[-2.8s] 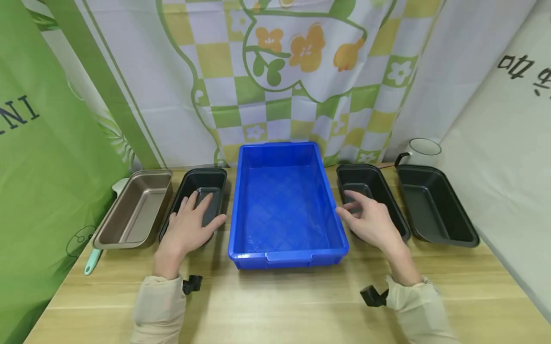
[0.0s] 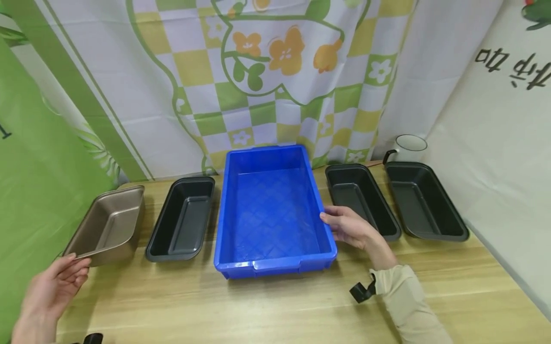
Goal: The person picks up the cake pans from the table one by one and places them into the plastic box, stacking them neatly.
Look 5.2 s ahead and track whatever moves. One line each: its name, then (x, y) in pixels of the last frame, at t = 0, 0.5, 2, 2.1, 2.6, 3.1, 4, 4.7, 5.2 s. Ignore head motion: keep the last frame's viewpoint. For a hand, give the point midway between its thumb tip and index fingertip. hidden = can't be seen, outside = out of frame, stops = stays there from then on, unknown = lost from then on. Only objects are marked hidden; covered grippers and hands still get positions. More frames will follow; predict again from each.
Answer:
gold loaf pan: (108, 225) (117, 185) (253, 175) (255, 179) (264, 188) (263, 191) (267, 195) stops
left hand: (84, 254) (104, 227) (236, 197) (241, 197) (249, 209) (244, 218) (249, 225) (240, 199) (200, 189)

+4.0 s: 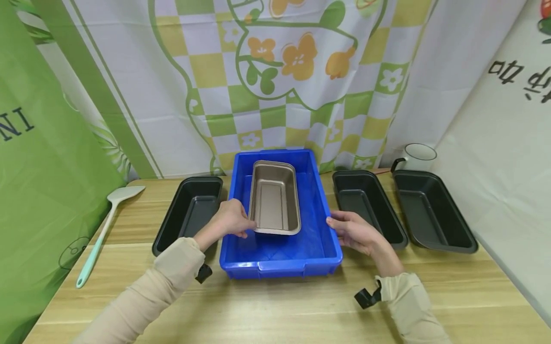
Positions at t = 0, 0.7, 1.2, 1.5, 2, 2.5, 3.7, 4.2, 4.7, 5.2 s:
black loaf pan: (189, 214) (189, 214) (189, 214) (189, 214) (189, 214) (189, 214) (190, 218) (193, 218) (180, 204) (171, 187)
left hand: (256, 226) (248, 200) (209, 188) (185, 203) (159, 228) (161, 247) (171, 253) (174, 254) (171, 243) (167, 226)

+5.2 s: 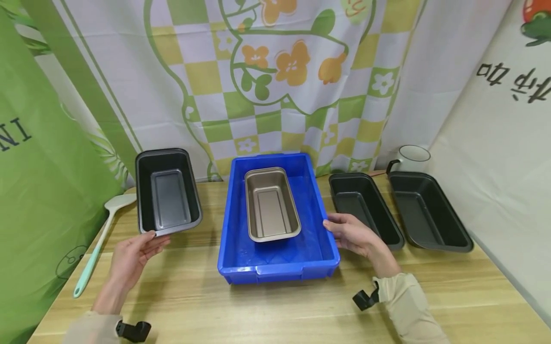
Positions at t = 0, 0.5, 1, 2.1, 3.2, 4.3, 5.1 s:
black loaf pan: (168, 192) (177, 171) (213, 161) (265, 194) (272, 199) (272, 203) (272, 203)
left hand: (165, 231) (173, 213) (206, 201) (252, 218) (256, 230) (240, 209) (233, 217)

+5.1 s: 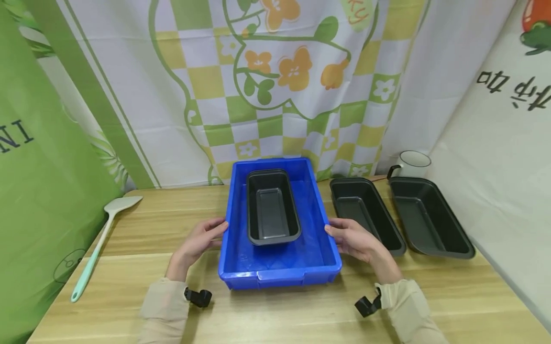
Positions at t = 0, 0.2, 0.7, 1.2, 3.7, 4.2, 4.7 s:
right hand: (325, 223) (326, 224) (326, 222) (368, 203) unknown

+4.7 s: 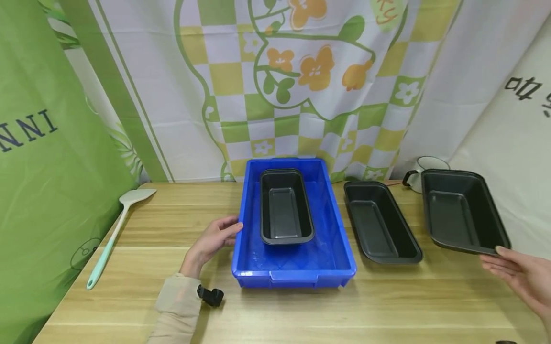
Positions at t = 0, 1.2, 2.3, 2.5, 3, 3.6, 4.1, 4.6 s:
black loaf pan: hidden (385, 181) (337, 173) (324, 177) (299, 189) (286, 196) (285, 201) (283, 206)

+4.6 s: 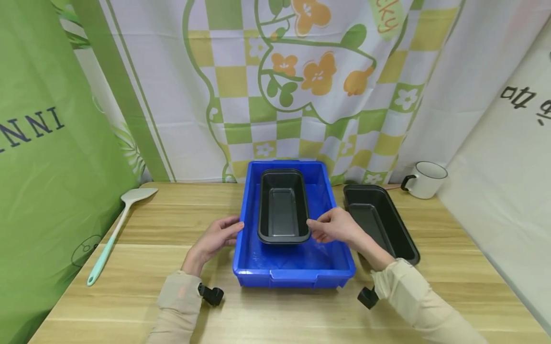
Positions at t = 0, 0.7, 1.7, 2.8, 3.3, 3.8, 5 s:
black loaf pan: (381, 224) (381, 224) (381, 224) (381, 224) (378, 224) (375, 223) (379, 213)
right hand: (313, 227) (323, 212) (414, 225) (414, 257) (413, 259) (408, 259) (404, 248)

